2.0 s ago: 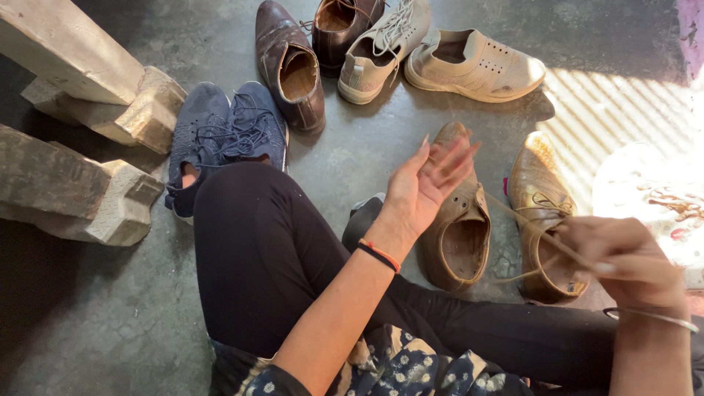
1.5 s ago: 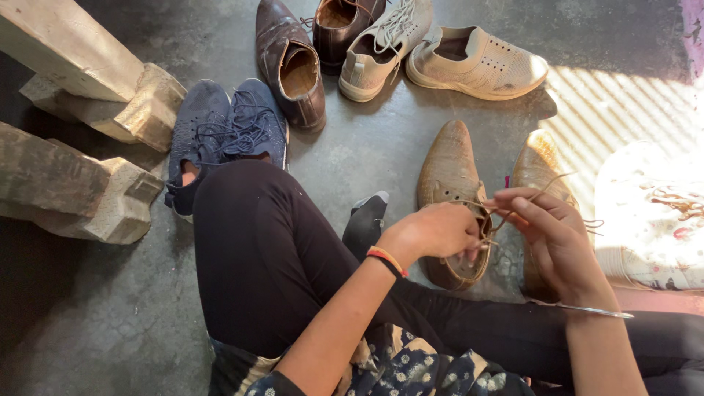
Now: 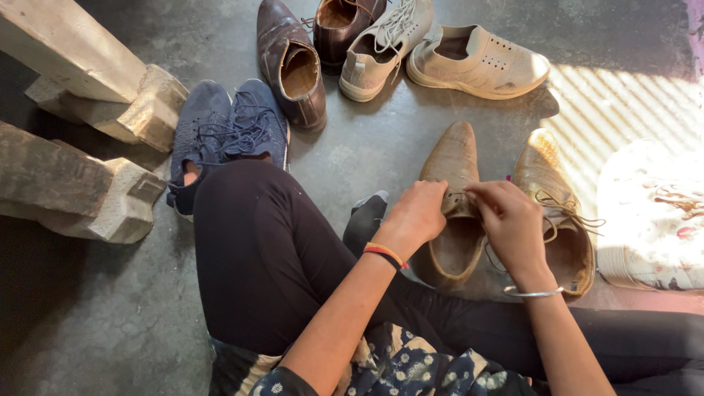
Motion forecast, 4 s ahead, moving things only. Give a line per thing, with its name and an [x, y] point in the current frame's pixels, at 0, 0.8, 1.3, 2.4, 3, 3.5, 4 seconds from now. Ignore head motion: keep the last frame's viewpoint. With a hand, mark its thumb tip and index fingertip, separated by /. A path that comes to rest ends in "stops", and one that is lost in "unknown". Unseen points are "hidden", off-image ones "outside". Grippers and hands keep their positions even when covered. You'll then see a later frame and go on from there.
thin tan shoelace: [468, 196] [502, 159] [491, 162] [495, 167] [494, 168] [494, 168] [476, 186]
left hand: [433, 212]/[442, 193] [432, 208]/[427, 193] [451, 197]/[436, 195] [431, 181]/[429, 193] [433, 181]/[430, 192] [439, 176]/[431, 180] [436, 172]/[430, 176]
right hand: [475, 192]/[470, 183] [551, 178]/[550, 175] [466, 190]/[466, 183] [446, 189]/[451, 186] [445, 189]/[450, 184] [450, 191]/[453, 186] [457, 197]/[464, 190]

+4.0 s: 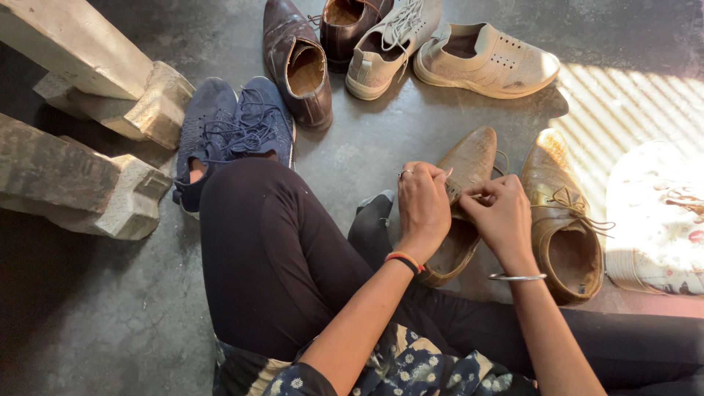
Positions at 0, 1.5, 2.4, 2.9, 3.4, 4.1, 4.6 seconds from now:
thin tan shoelace: [484, 187] [440, 182] [514, 174] [491, 176] [500, 195] [489, 184] [483, 192]
left hand: [444, 173]/[437, 177] [419, 112]/[435, 110] [498, 182]/[487, 191] [486, 178]/[475, 180] [494, 182]/[489, 184] [386, 104]/[383, 66] [443, 118]/[458, 92]
right hand: [465, 198]/[471, 192] [602, 192]/[602, 188] [564, 176]/[563, 167] [509, 191]/[515, 161] [527, 191]/[524, 178] [613, 165]/[605, 160] [540, 176]/[535, 162]

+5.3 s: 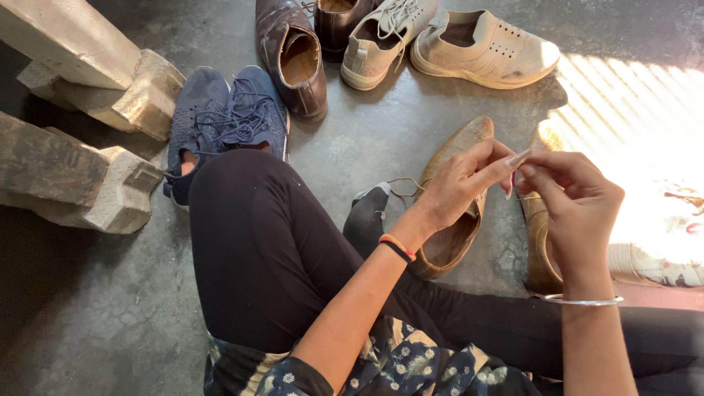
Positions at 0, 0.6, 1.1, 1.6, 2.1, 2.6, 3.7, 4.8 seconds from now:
thin tan shoelace: [513, 176] [486, 167] [473, 160] [473, 159] [473, 161] stops
left hand: [513, 167]/[517, 170] [479, 168]/[475, 169] [479, 179]/[474, 181] [481, 178]/[475, 181] [480, 181]/[474, 181] [477, 187]/[473, 180] [485, 183]/[475, 186] [482, 188]/[472, 186]
right hand: [526, 168]/[528, 156] [470, 208]/[496, 186] [498, 201]/[491, 183] [502, 200]/[491, 184] [501, 200]/[491, 184] [500, 201]/[490, 184] [495, 202]/[491, 180] [478, 189]/[485, 183]

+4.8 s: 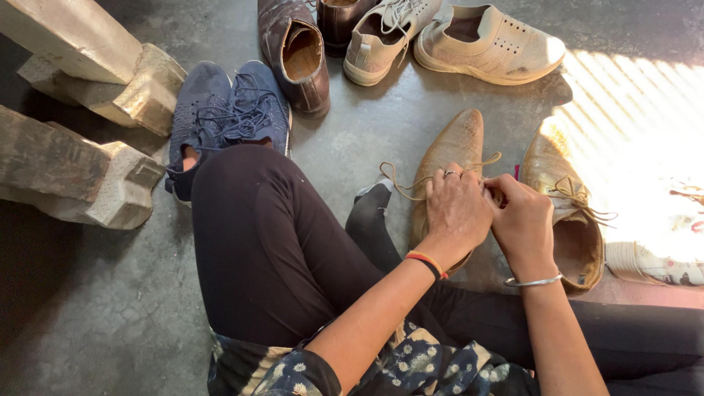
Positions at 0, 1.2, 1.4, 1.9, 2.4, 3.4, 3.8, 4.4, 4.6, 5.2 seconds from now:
thin tan shoelace: [477, 165] [480, 167] [480, 165] [484, 166] [487, 167] [484, 165] [508, 192] [525, 191] [551, 186] [498, 174]
left hand: [485, 188]/[475, 185] [483, 185]/[476, 183] [485, 185]/[476, 183] [486, 188]/[479, 181] [480, 191]/[480, 188] [485, 186]/[478, 177] [459, 140]/[456, 145] [521, 120]/[556, 118] [547, 191]/[560, 168] [502, 168]/[492, 153]
right hand: [482, 188]/[489, 183] [496, 199]/[496, 184] [504, 201]/[500, 189] [503, 201]/[501, 187] [502, 203]/[499, 188] [502, 194]/[495, 187] [551, 182]/[546, 175] [622, 180]/[636, 190] [626, 166]/[634, 180] [493, 189]/[490, 188]

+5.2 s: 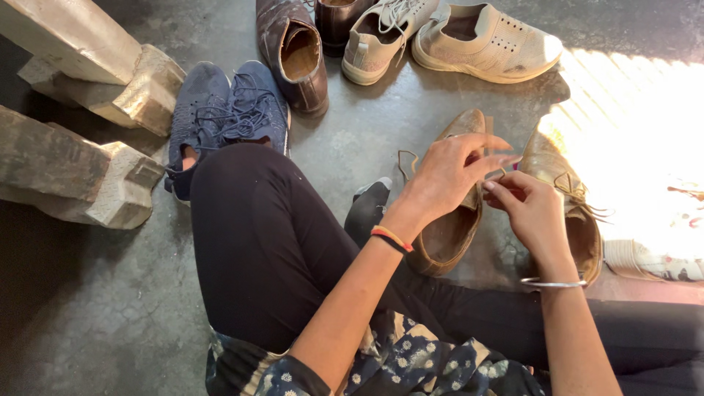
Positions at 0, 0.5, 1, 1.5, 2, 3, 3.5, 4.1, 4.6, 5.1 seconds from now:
tan leather dress shoe: [453, 195] [452, 194] [450, 202] [450, 202] [463, 200] [475, 203] [476, 203] [474, 202] [468, 201] [468, 201]
thin tan shoelace: [495, 171] [487, 188] [500, 191] [496, 193] [441, 160] [491, 134] [499, 168] [511, 198] [520, 203] [610, 148]
left hand: [498, 164]/[488, 150] [463, 200]/[441, 165] [490, 116]/[518, 93] [513, 111]/[544, 77] [548, 147]/[571, 113] [513, 170]/[523, 174] [495, 166]/[499, 181] [487, 177]/[480, 181] [498, 119]/[520, 146] [550, 163]/[565, 154]
right hand: [491, 186]/[488, 185] [517, 181]/[509, 182] [544, 173]/[529, 170] [528, 178]/[517, 177] [504, 201]/[489, 199] [541, 175]/[533, 161] [524, 185]/[514, 194] [552, 178]/[537, 194] [641, 155]/[603, 192] [629, 158]/[579, 173]

